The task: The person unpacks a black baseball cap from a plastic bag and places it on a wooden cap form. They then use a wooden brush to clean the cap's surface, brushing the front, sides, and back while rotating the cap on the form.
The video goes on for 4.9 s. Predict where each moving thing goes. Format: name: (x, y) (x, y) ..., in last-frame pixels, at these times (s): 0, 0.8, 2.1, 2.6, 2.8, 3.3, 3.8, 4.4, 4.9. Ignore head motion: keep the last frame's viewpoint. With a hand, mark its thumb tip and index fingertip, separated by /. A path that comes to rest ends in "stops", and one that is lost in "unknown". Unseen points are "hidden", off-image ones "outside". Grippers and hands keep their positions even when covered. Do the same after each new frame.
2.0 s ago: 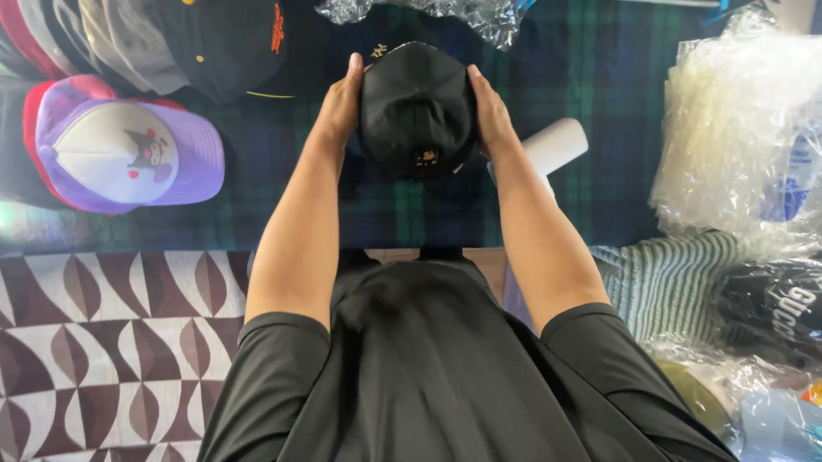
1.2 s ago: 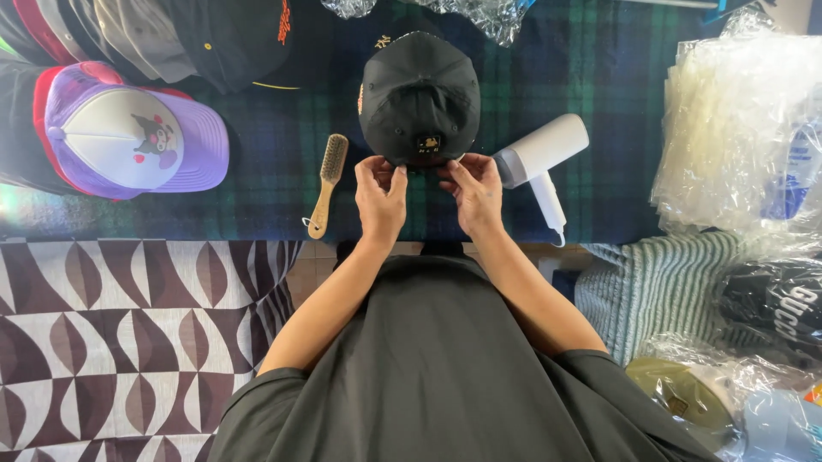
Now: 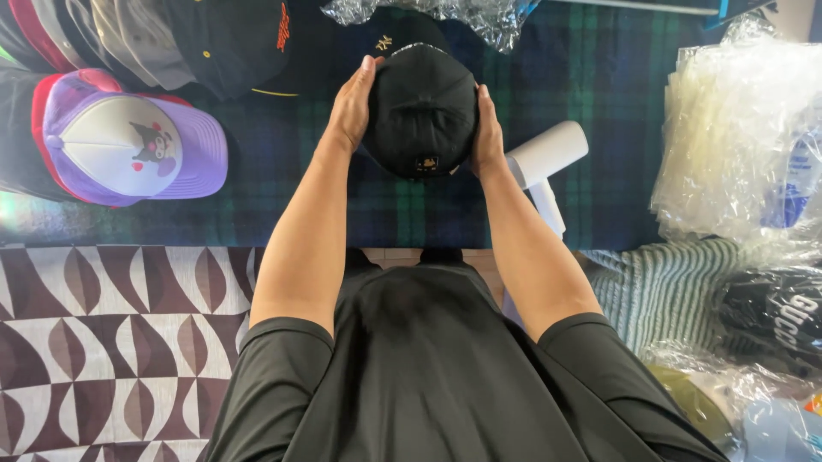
wooden brush: (320, 200) (324, 185) (340, 197) (332, 183) (308, 193) (323, 99) (303, 187) (320, 204) (390, 207)
left hand: (370, 57)/(388, 60) (337, 215)/(317, 200) (366, 198)/(367, 201) (374, 190)/(368, 178) (352, 188)/(354, 189) (349, 106)/(347, 115) (342, 168)/(353, 174) (351, 197)/(354, 196) (383, 204)/(382, 180)
right hand: (486, 88)/(472, 83) (469, 181)/(468, 170) (483, 143)/(486, 132) (469, 143)/(478, 129) (468, 140)/(478, 125) (448, 136)/(463, 113) (448, 136)/(462, 112) (443, 142)/(456, 124) (415, 202)/(417, 179)

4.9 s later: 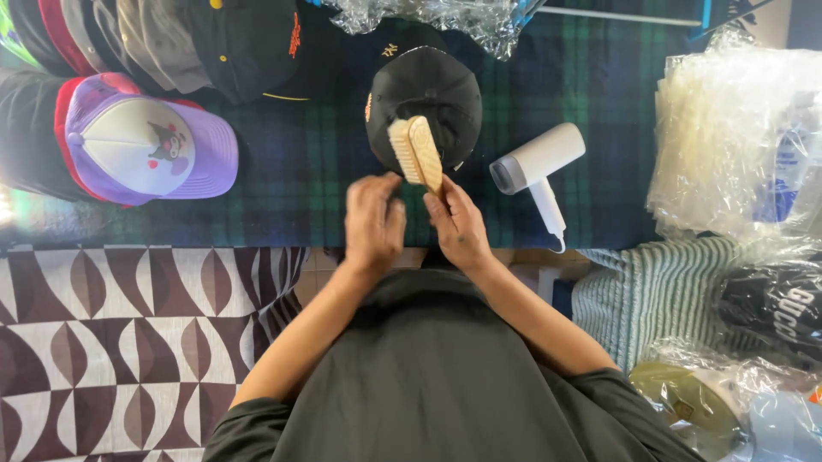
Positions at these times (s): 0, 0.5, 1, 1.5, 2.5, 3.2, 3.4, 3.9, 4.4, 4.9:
wooden brush: (423, 162) (515, 151) (487, 174) (461, 162) (480, 173) (437, 212) (454, 129) (482, 82) (478, 167) (471, 112)
left hand: (394, 198)/(394, 174) (368, 98)/(370, 84) (373, 93)/(368, 76) stops
right hand: (426, 195)/(427, 173) (507, 180)/(510, 171) (475, 197)/(485, 174) (473, 202)/(489, 180) (472, 212)/(487, 191) (454, 229)/(461, 203) (467, 167)/(482, 139) (491, 113)/(485, 103) (487, 178)/(483, 169) (493, 144)/(496, 123)

